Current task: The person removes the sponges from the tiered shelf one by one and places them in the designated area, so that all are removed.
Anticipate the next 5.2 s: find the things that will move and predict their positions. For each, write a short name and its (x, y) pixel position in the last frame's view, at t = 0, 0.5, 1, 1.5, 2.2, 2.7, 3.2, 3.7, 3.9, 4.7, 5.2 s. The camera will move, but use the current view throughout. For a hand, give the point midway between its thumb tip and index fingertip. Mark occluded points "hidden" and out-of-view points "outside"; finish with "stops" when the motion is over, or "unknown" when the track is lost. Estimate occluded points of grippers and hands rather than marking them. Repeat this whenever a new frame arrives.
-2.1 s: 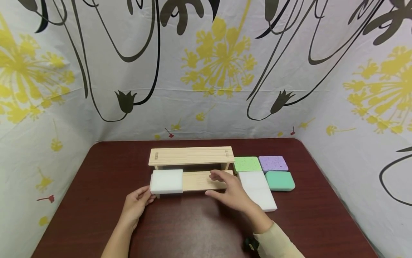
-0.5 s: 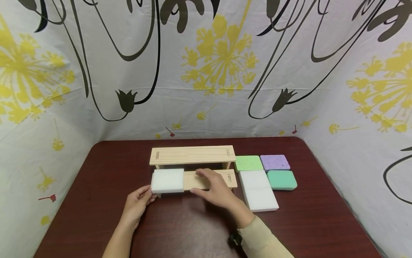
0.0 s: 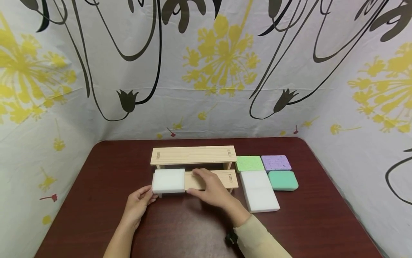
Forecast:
white rectangular sponge: (169, 181) (169, 181) (169, 181) (169, 181) (175, 182) (182, 181) (192, 181) (197, 181) (200, 182) (209, 179) (217, 180)
right hand: (193, 180) (189, 179) (184, 178) (182, 179) (188, 180) (195, 180) (205, 181) (211, 180) (213, 181) (222, 179) (229, 180)

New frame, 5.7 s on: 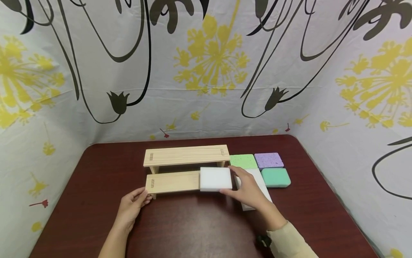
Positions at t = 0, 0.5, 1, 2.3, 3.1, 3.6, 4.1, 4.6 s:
white rectangular sponge: (216, 179) (222, 179) (229, 179) (252, 182) (262, 188) (271, 190) (280, 191) (288, 191)
right hand: (228, 178) (233, 178) (241, 178) (264, 182) (273, 188) (282, 188) (292, 190) (300, 190)

